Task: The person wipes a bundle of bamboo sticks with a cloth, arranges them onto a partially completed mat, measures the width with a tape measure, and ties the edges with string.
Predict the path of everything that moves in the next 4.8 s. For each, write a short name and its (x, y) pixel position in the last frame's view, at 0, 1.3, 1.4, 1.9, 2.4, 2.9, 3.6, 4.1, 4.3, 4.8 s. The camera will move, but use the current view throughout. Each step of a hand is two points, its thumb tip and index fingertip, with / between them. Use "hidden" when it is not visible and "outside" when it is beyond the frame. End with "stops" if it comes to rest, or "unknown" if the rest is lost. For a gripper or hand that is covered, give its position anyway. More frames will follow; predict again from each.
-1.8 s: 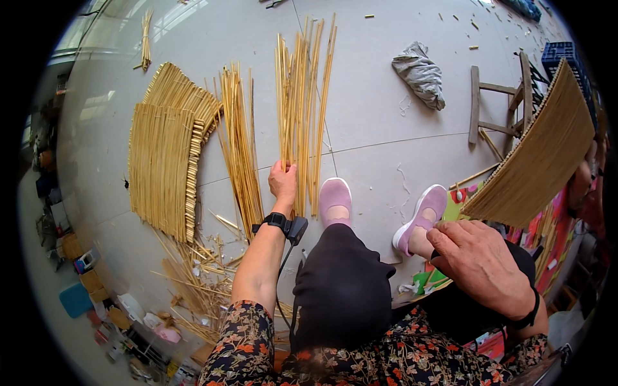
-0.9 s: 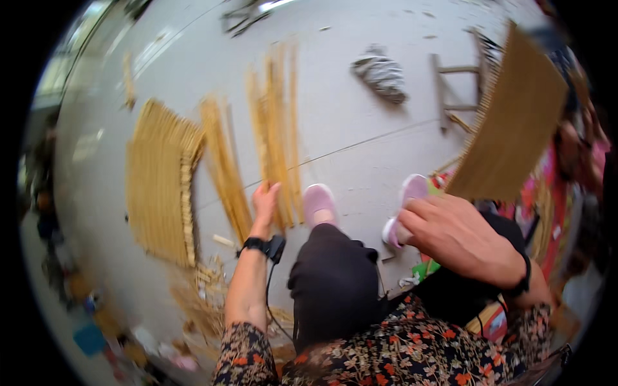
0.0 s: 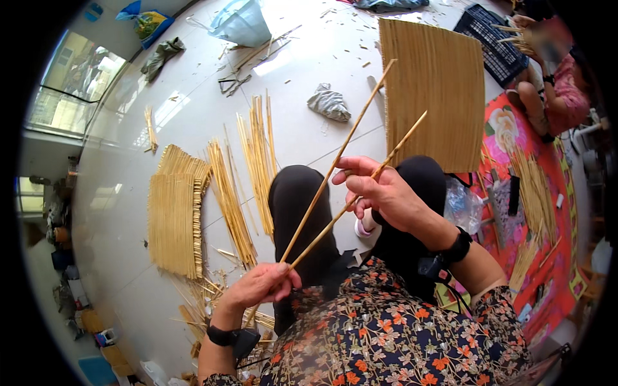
pair of long bamboo sticks: (317, 217) (329, 210) (322, 209) (303, 211) (304, 209) (304, 208) (316, 195) (301, 202) (285, 220) (287, 194)
left hand: (283, 263)/(295, 290) (228, 265)/(233, 260) (221, 262)/(227, 258) (211, 270)/(234, 265) (213, 266)/(239, 256) (214, 266)/(230, 259) (252, 251)/(246, 240) (241, 209)/(237, 208) (132, 201)/(136, 192) (233, 213)/(243, 211)
right hand: (346, 182)/(335, 171) (381, 164)/(378, 168) (391, 148)/(389, 151) (393, 127)/(389, 128) (391, 129)/(387, 127) (390, 130)/(384, 129) (361, 141)/(357, 141) (350, 145)/(344, 146) (347, 148)/(339, 150) (350, 147)/(338, 146)

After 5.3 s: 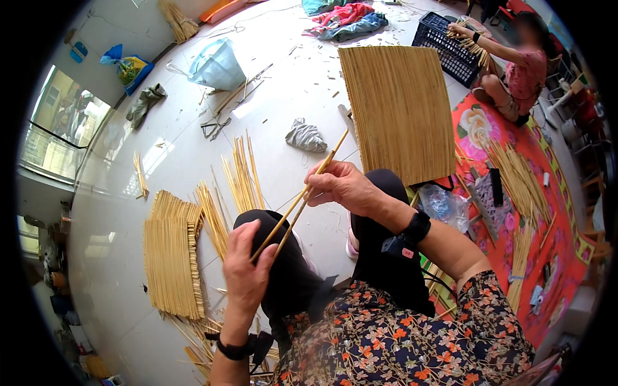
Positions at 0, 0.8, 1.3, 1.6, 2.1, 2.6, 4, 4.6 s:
pair of long bamboo sticks: (288, 220) (261, 199) (251, 204) (228, 213) (241, 240) (256, 252) (258, 248) (245, 256)
bamboo stick mat: (398, 111) (398, 111) (408, 127) (412, 122) (306, 190) (261, 207) (254, 212) (242, 205)
short thin bamboo stick: hidden hidden hidden hidden (429, 221) hidden (391, 208) (392, 219)
left hand: (272, 244)/(258, 223) (260, 221)/(264, 213) (251, 224)/(256, 218) (232, 224)/(238, 213) (243, 256)/(243, 237) (255, 267)/(253, 254) (254, 263)/(252, 248) (245, 273)/(237, 258)
right hand: (316, 173)/(311, 177) (403, 188)/(398, 194) (429, 167)/(421, 169) (437, 158)/(426, 155) (353, 245)/(337, 242) (383, 205)/(380, 206) (393, 214)/(391, 212) (391, 239)/(391, 241)

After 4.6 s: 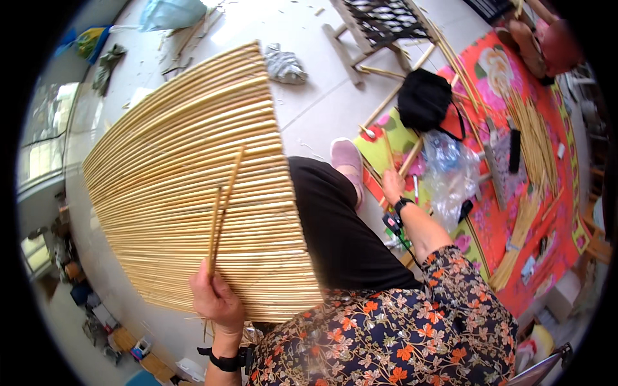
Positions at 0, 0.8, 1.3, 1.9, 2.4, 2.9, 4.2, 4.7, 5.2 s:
pair of long bamboo sticks: (212, 253) (221, 244) (221, 236) (221, 231) (224, 225) (230, 218) (239, 205) (239, 219) (227, 225)
bamboo stick mat: (198, 193) (207, 190) (209, 179) (215, 162) (209, 162) (218, 163) (242, 146) (248, 130) (253, 137)
short thin bamboo stick: (389, 154) (384, 148) (401, 124) (416, 139) (389, 157) (405, 125) hidden hidden hidden
left hand: (216, 271)/(205, 257) (221, 254)/(212, 244) (221, 245)/(212, 235) (222, 240)/(215, 229) (223, 234)/(215, 226) (229, 224)/(224, 215) (234, 214)/(230, 204) (240, 222)/(236, 210) (229, 235)/(219, 224)
right hand: (386, 177)/(386, 179) (386, 135)/(386, 136) (407, 124)/(409, 126) (423, 142)/(426, 147) (397, 155)/(402, 156) (418, 129)/(414, 133) (333, 120)/(320, 117) (354, 172)/(341, 160) (361, 181)/(350, 176)

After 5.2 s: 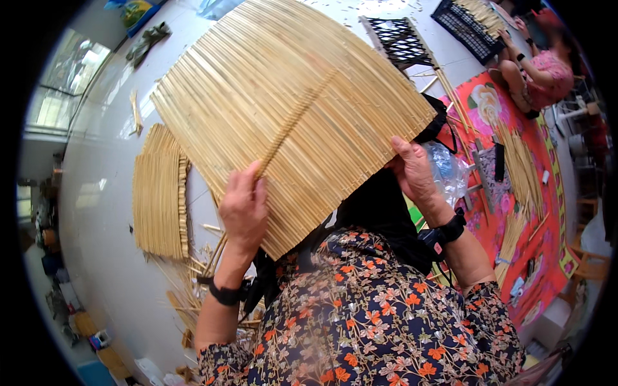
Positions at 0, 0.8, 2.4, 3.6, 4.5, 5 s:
pair of long bamboo sticks: (263, 166) (192, 201) (237, 168) (279, 142) stops
bamboo stick mat: (290, 116) (262, 132) (289, 147) (311, 131) stops
black bag with handles: (435, 118) (435, 118) (435, 118) (433, 117) (423, 112) (415, 114)
left hand: (259, 179)/(254, 163) (199, 188)/(200, 188) (240, 183)/(231, 167) (277, 167)/(272, 154) stops
right hand: (395, 141)/(385, 140) (382, 94)/(368, 95) (385, 77)/(377, 86) (438, 137)/(440, 144) (404, 139)/(400, 133) (385, 139)/(380, 136)

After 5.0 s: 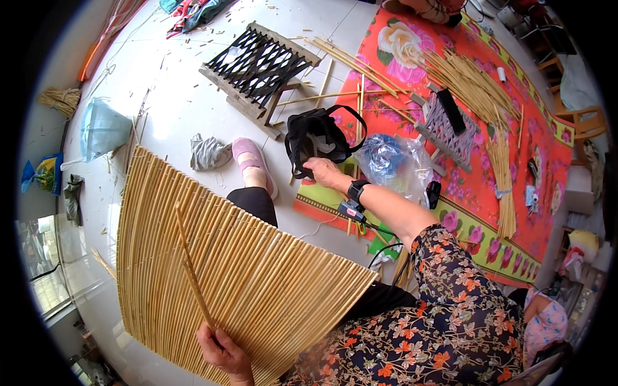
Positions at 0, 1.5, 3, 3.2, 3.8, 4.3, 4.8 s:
pair of long bamboo sticks: (205, 309) (221, 322) (230, 313) (226, 306) (248, 288) (266, 321) (266, 321)
bamboo stick mat: (222, 272) (228, 270) (220, 267) (228, 263) (222, 254) (222, 260) (222, 260)
black bag with handles: (317, 140) (317, 133) (304, 139) (316, 148) stops
yellow tape measure: hidden hidden hidden (325, 130) (177, 293) (205, 344) (210, 340)
left hand: (216, 330)/(208, 321) (218, 331)/(211, 324) (206, 336)/(197, 326) (211, 333)/(202, 323) (240, 324)/(232, 316) (225, 354)/(204, 342) (218, 347)/(204, 336)
right hand: (310, 169)/(303, 167) (311, 131)/(317, 134) (318, 134)/(322, 130) (330, 129)/(328, 121) (201, 286)/(168, 271) (213, 336)/(195, 336) (215, 341)/(193, 332)

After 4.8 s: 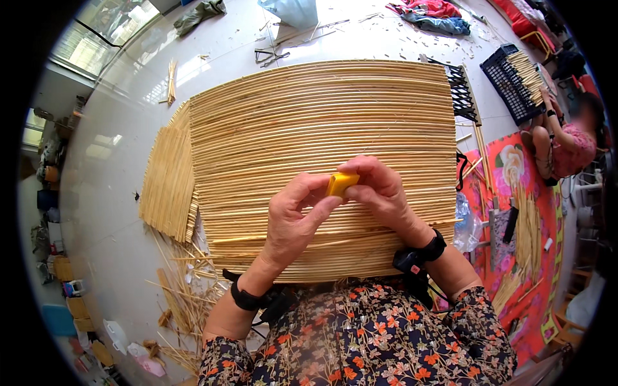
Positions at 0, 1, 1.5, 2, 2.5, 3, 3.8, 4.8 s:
yellow tape measure: (342, 184) (339, 198) (337, 193) (325, 192) (263, 108) (267, 102) (437, 89) (444, 99)
left hand: (333, 198)/(333, 178) (317, 199)/(319, 193) (306, 205)/(312, 204) (295, 193)/(300, 192) (186, 123)/(188, 121) (196, 120)/(196, 118) (189, 126)/(190, 119) (176, 131)/(178, 126)
right hand: (349, 189)/(342, 162) (347, 188)/(335, 179) (348, 190)/(332, 173) (325, 195)/(316, 187) (259, 115)/(258, 110) (263, 107)/(262, 104) (432, 91)/(429, 83) (447, 93)/(447, 93)

